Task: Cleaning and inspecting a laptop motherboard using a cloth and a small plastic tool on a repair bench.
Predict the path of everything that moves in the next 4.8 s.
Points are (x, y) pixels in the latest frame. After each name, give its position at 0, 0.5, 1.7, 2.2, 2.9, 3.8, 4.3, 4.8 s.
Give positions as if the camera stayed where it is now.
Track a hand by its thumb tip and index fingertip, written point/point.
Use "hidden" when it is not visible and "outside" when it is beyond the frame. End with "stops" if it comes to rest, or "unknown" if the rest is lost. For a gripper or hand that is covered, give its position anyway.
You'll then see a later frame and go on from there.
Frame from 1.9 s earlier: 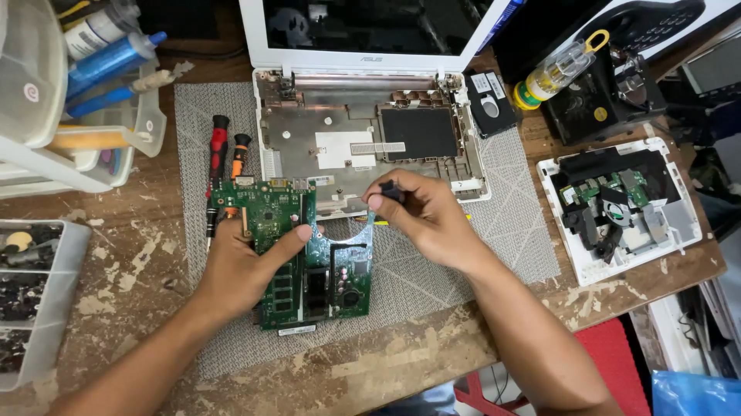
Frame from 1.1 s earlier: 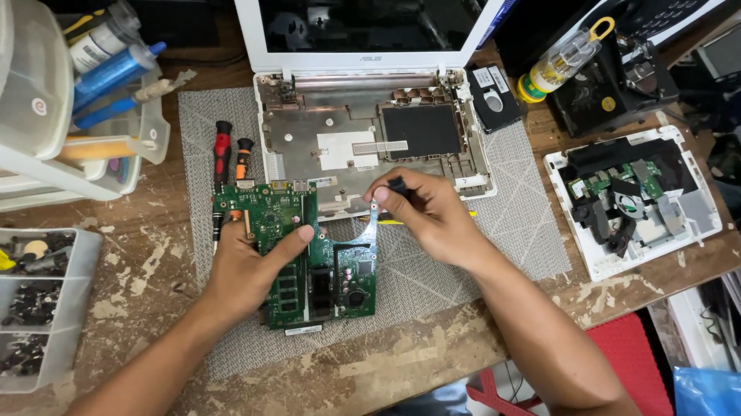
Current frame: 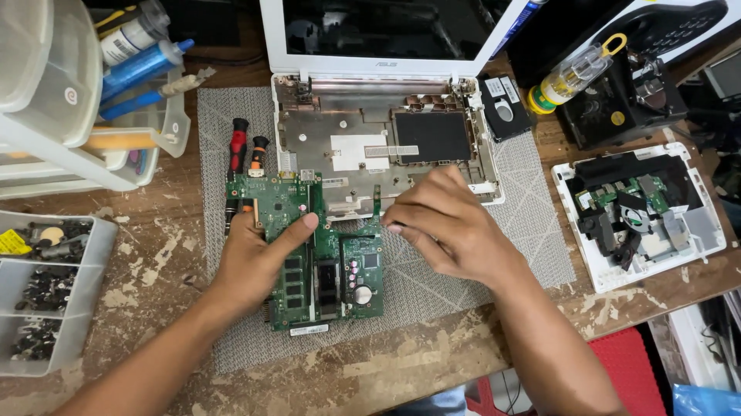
left hand: (313, 229)/(286, 270) (319, 230)/(289, 273) (315, 229)/(289, 268) (321, 217)/(297, 257) (315, 223)/(256, 206) (313, 222)/(267, 207) (309, 221)/(284, 215) (316, 216)/(306, 210)
right hand: (395, 228)/(383, 225) (398, 231)/(383, 232) (390, 236)/(377, 235) (380, 238)/(364, 241) (390, 226)/(375, 181) outside outside outside

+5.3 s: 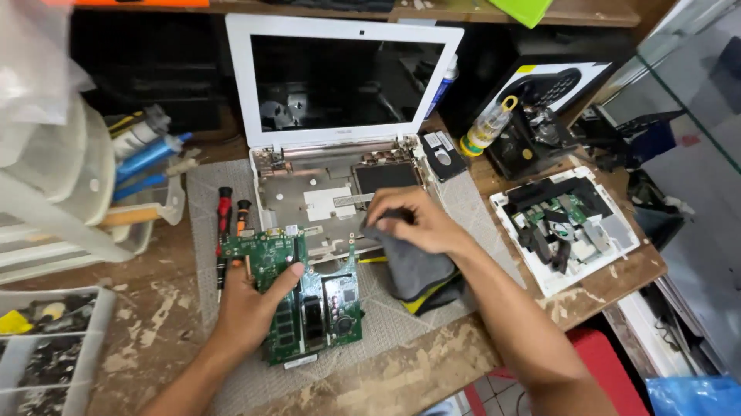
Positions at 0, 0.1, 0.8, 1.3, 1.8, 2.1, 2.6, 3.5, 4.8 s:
gray and yellow cloth: (417, 268) (415, 272) (410, 294) (408, 295) (407, 286) (409, 281) (409, 292) (413, 273) (409, 291)
left hand: (299, 266)/(299, 260) (300, 265)/(296, 274) (309, 274)/(289, 300) (310, 276)/(292, 298) (308, 278)/(306, 297) (302, 277)/(301, 297) (305, 275)/(302, 295) (314, 286)/(312, 289) (314, 281)/(276, 303)
right hand: (381, 226)/(368, 230) (370, 221)/(362, 225) (357, 253)/(345, 243) (358, 242)/(365, 253) (371, 211)/(368, 229) (377, 217)/(372, 207) (359, 248)/(359, 245) (383, 199)/(381, 211) (366, 232)/(367, 242)

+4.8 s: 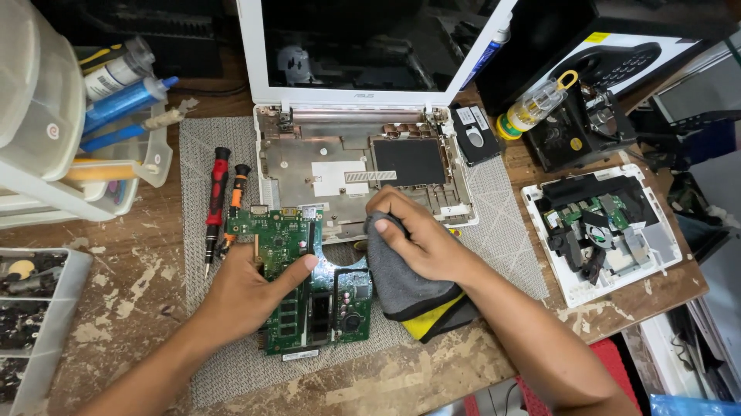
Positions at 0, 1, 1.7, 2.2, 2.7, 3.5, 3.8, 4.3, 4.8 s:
green laptop motherboard: (301, 283) (301, 284) (297, 282) (299, 282) (296, 276) (294, 276) (293, 265) stops
left hand: (313, 268)/(267, 288) (311, 270)/(271, 283) (307, 260)/(292, 277) (309, 264)/(274, 291) (304, 257)/(274, 277) (299, 254)/(283, 293) (289, 251)/(289, 279) (295, 252)/(290, 277) (295, 269)/(289, 269)
right hand: (377, 223)/(377, 233) (371, 225)/(368, 234) (364, 245)/(362, 222) (374, 221)/(371, 230) (380, 232)/(383, 217) (382, 254)/(363, 254) (371, 275)/(366, 270) (362, 270)/(354, 268) (360, 270)/(355, 269)

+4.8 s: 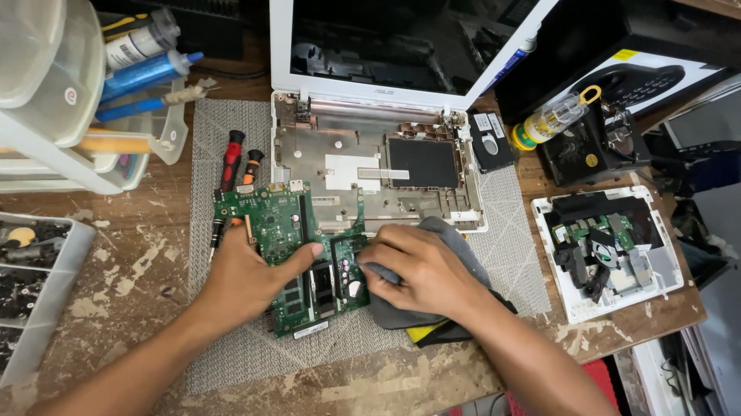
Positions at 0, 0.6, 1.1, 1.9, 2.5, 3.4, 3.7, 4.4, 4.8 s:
gray and yellow cloth: (426, 298) (426, 296) (425, 295) (422, 297) (418, 296) stops
left hand: (302, 262)/(295, 261) (304, 257)/(299, 254) (307, 256)/(298, 249) (304, 264)/(305, 251) (303, 263)/(305, 248) (302, 257)/(304, 247) stops

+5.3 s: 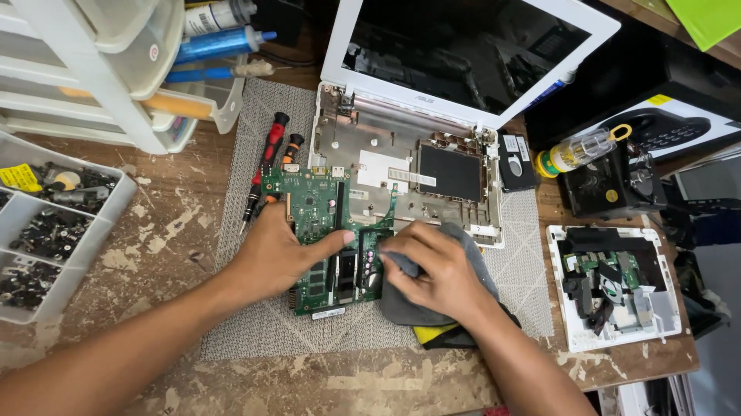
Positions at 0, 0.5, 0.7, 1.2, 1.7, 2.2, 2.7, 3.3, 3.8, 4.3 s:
left hand: (328, 241)/(327, 229) (338, 241)/(332, 228) (338, 240)/(326, 229) (333, 246)/(332, 226) (337, 241)/(335, 222) (338, 242)/(334, 213) (334, 242)/(329, 216) (336, 242)/(328, 234) (340, 240)/(335, 224) (331, 242)/(331, 221)

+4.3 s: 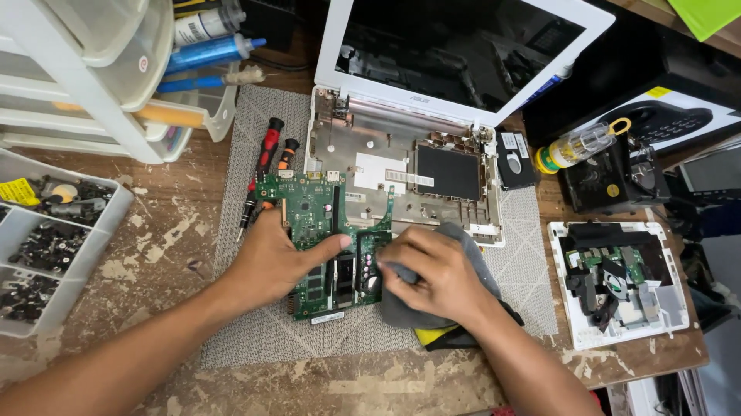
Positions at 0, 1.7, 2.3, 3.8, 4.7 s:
green laptop motherboard: (325, 245) (315, 260) (321, 251) (321, 240) (324, 239)
gray and yellow cloth: (437, 304) outside hidden hidden hidden
left hand: (329, 245)/(328, 225) (341, 248)/(321, 244) (344, 248)/(292, 255) (332, 239)/(307, 246) (331, 242)/(294, 254)

